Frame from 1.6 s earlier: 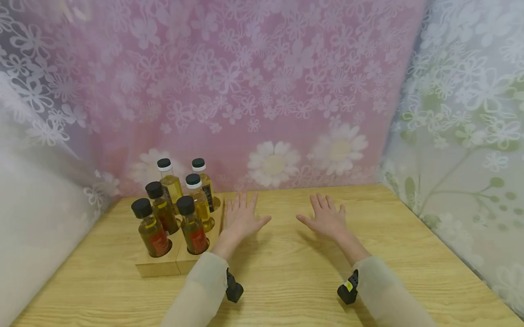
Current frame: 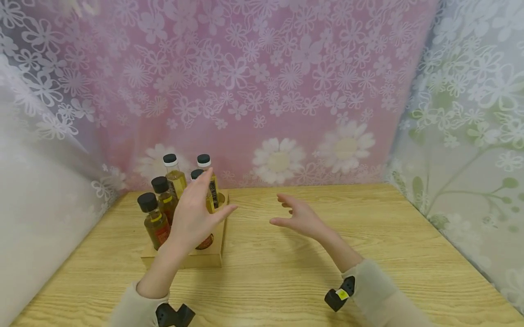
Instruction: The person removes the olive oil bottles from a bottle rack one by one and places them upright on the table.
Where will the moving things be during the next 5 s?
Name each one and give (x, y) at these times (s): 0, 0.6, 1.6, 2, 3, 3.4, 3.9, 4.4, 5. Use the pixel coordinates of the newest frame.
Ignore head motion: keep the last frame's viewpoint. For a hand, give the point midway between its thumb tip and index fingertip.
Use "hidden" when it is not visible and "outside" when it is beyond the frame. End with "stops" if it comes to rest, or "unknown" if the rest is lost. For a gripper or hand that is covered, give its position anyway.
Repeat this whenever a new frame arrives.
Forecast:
wooden bottle rack: (186, 235) (186, 235) (186, 235) (186, 234) (186, 233) (191, 234) (202, 233) (214, 232) (226, 231)
left hand: (230, 187) (171, 181) (153, 227) (169, 239) (171, 243) (176, 243) (184, 242) (196, 239) (208, 238)
right hand: (278, 206) (252, 207) (232, 224) (225, 233) (227, 238) (231, 237) (241, 236) (253, 236) (264, 237)

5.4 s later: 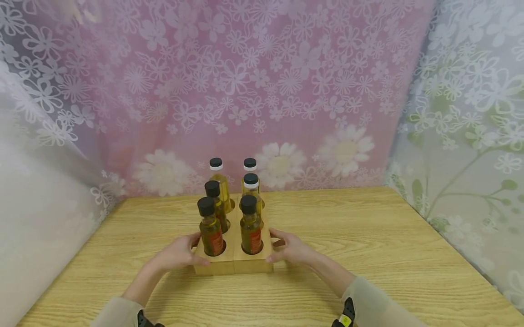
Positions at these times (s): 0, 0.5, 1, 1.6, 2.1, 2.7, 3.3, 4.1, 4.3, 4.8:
red-label olive oil bottle: (251, 228) (251, 228) (251, 228) (251, 228) (251, 228) (251, 228) (252, 223) (258, 217) (261, 208) (290, 194)
right hand: (272, 242) (277, 242) (277, 241) (277, 241) (278, 235) (273, 208) (257, 213) (264, 197) (270, 188) (297, 173)

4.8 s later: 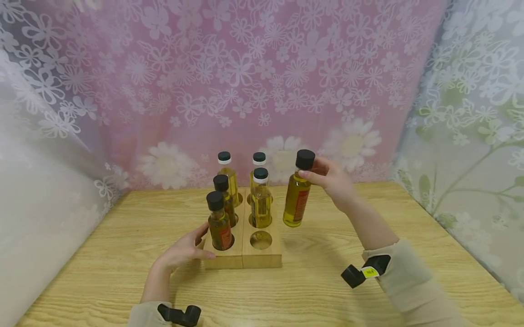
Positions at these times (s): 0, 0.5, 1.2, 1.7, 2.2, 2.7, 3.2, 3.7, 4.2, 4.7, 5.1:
red-label olive oil bottle: (298, 192) (333, 190) (347, 191) stops
right hand: (304, 169) (340, 167) (354, 167) (359, 169) (358, 169) (371, 177) (359, 180) (333, 175) (308, 174) (284, 182) (270, 185)

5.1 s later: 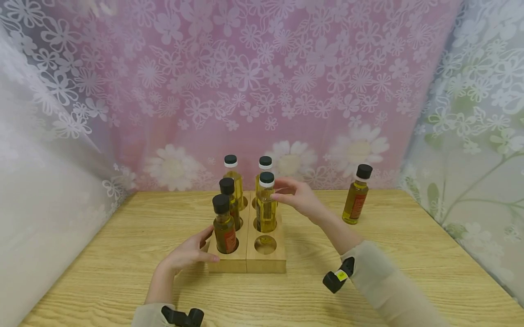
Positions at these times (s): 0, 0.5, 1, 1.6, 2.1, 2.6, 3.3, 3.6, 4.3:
black-label olive oil bottle with white collar: (267, 204) (267, 204) (268, 204) (276, 193) (300, 186) (326, 189) (358, 198) (365, 201) (374, 206)
right hand: (276, 189) (268, 190) (271, 187) (285, 170) (309, 165) (334, 166) (367, 176) (375, 180) (383, 185)

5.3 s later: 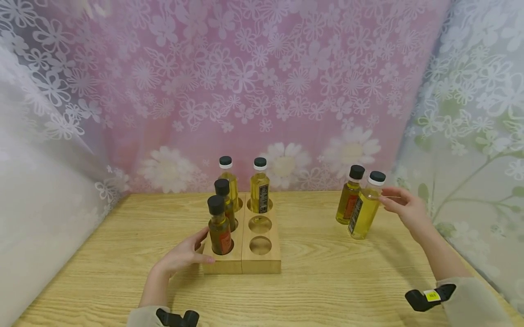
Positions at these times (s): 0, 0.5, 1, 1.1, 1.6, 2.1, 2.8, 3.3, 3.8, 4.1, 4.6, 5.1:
black-label olive oil bottle with white collar: (260, 188) (260, 188) (260, 188) (260, 188) (260, 188) (260, 188) (260, 188) (259, 187) (262, 187) (266, 184) (278, 175) (307, 179)
right hand: (384, 194) (370, 188) (336, 180) (330, 178) (306, 175) (284, 171) (267, 176) (263, 180) (264, 181) (269, 175) (283, 165) (316, 166)

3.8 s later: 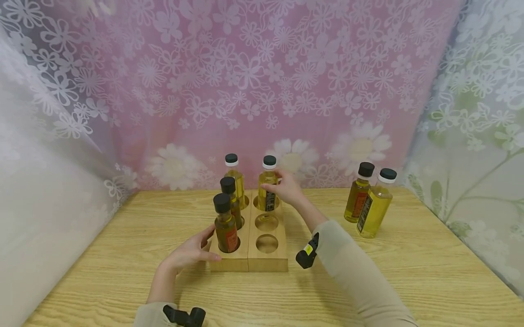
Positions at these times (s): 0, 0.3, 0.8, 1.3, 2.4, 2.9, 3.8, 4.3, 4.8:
black-label olive oil bottle with white collar: (268, 185) (272, 183) (284, 173) (314, 178) (370, 212) (390, 230) (399, 232) stops
right hand: (270, 179) (276, 173) (289, 163) (323, 163) (377, 202) (398, 217) (412, 218) (429, 221) (423, 221)

